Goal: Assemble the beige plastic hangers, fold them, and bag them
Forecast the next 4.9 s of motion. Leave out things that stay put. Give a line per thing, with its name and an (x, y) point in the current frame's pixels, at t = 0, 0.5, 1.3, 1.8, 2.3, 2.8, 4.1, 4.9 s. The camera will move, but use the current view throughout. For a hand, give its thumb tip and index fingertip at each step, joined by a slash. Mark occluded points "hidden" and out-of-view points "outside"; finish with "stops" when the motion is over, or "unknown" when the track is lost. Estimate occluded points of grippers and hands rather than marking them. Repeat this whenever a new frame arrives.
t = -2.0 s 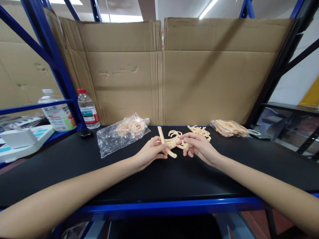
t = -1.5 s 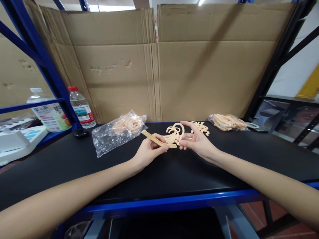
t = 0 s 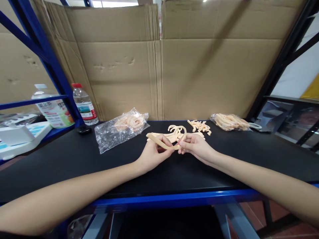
beige plastic hanger arm: (161, 143) (163, 138) (160, 137) (157, 136) (156, 136) (158, 139) (158, 136) (163, 145)
beige plastic hanger hook: (182, 131) (180, 131) (174, 129) (166, 128) (166, 129) (167, 136) (174, 130) (175, 132)
beige plastic hanger arm: (190, 122) (190, 122) (190, 122) (189, 122) (180, 118) (181, 128) (188, 145) (189, 144)
left hand: (175, 149)/(170, 147) (178, 150)/(172, 145) (175, 146)/(171, 143) (174, 145)/(170, 142) (175, 146)/(170, 143) (175, 148)/(171, 145) (166, 138)/(161, 137) (155, 144)/(154, 145)
right hand: (177, 143)/(180, 144) (176, 145)/(175, 144) (193, 128)/(190, 131) (194, 116)/(191, 115) (182, 133)/(181, 126) (177, 143)/(176, 139) (196, 143)/(195, 140) (196, 143)/(196, 143)

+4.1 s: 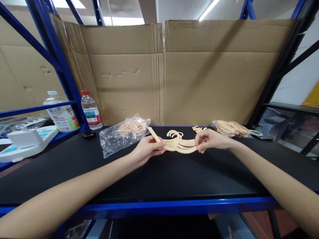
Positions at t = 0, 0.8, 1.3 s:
beige plastic hanger arm: (160, 141) (165, 150) (165, 141)
beige plastic hanger arm: (190, 151) (190, 150) (187, 141)
left hand: (168, 143)/(164, 142) (157, 149)/(156, 150) (158, 141)/(158, 140)
right hand: (197, 150)/(197, 146) (197, 149)/(197, 149) (194, 142)/(194, 142)

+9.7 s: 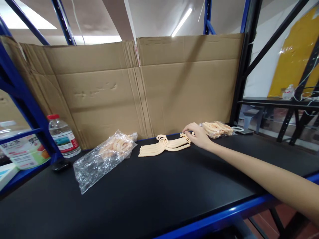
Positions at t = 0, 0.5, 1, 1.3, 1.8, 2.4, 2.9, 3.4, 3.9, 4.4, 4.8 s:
beige plastic hanger arm: (152, 154) (152, 154) (152, 154) (152, 154) (153, 156) (153, 159) (148, 163) stops
beige plastic hanger hook: (163, 139) (163, 139) (163, 139) (163, 139) (163, 140) (163, 139) (155, 139) (154, 134) (155, 136) (155, 138) (155, 139)
beige plastic hanger arm: (178, 149) (178, 149) (178, 149) (178, 149) (178, 151) (177, 152) (174, 157) stops
small hooked beige hanger end piece: hidden hidden hidden hidden (193, 134) (197, 128) (186, 133) (190, 135) (187, 143) stops
right hand: (186, 131)/(184, 133) (193, 128)/(190, 129) (195, 134)/(190, 135) (192, 137)/(191, 138) (194, 135)/(191, 135) (200, 124)/(195, 125) (189, 133)/(188, 130) (185, 147)/(187, 146) (186, 150)/(188, 150) (185, 152)/(190, 152) (183, 153)/(189, 152)

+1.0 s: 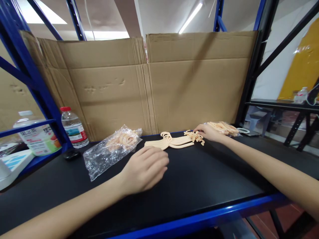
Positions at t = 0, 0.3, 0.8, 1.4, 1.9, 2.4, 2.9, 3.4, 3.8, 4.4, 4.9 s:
beige plastic hanger arm: (158, 147) (158, 147) (156, 151) (157, 154) (153, 157) (153, 155) (154, 155) (153, 156) (154, 156) (153, 155) (148, 152)
beige plastic hanger hook: (167, 137) (167, 137) (167, 137) (167, 136) (160, 135) (159, 130) (159, 132) (160, 134) (160, 135) (158, 128) (153, 128)
beige plastic hanger arm: (182, 146) (182, 146) (181, 148) (180, 149) (177, 153) (177, 153) (176, 152) (177, 154) (177, 154) (177, 150) (172, 145)
small hooked beige hanger end piece: hidden hidden (197, 133) (201, 127) (190, 131) (194, 134) (191, 141) (190, 143) (190, 142) (194, 136) (195, 138)
right hand: (198, 133)/(194, 133) (195, 136)/(194, 136) (197, 134)/(195, 134) (204, 124)/(199, 124) (194, 132)/(192, 128) (189, 145)/(191, 144) (189, 148)/(192, 148) (188, 150)/(193, 150) (187, 151)/(193, 150) (187, 147)/(193, 146) (197, 138)/(196, 136)

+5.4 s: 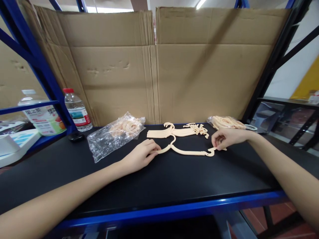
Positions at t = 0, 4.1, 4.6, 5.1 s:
right hand: (218, 150)/(216, 149) (191, 133)/(187, 134) (186, 131)/(183, 132) (187, 134)/(186, 136)

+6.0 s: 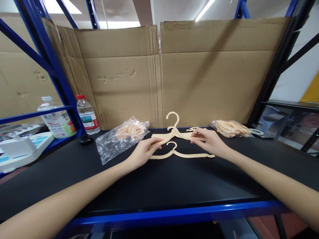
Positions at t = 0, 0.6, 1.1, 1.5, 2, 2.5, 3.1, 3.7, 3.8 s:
beige plastic hanger: (174, 130) (172, 132) (173, 132) (173, 132) (172, 132) (172, 133) (173, 135) (169, 132) (168, 131)
small hooked beige hanger end piece: hidden (206, 132) (204, 133) (208, 125) (199, 122) (206, 129) (204, 132) (207, 127) (207, 126)
right hand: (192, 140)/(193, 139) (208, 135)/(206, 135) (203, 136)/(201, 137) (213, 118)/(211, 118) (201, 133)/(200, 129) (199, 136)/(201, 136) (199, 140)/(204, 138) (198, 137)/(203, 136) (199, 135)/(199, 134)

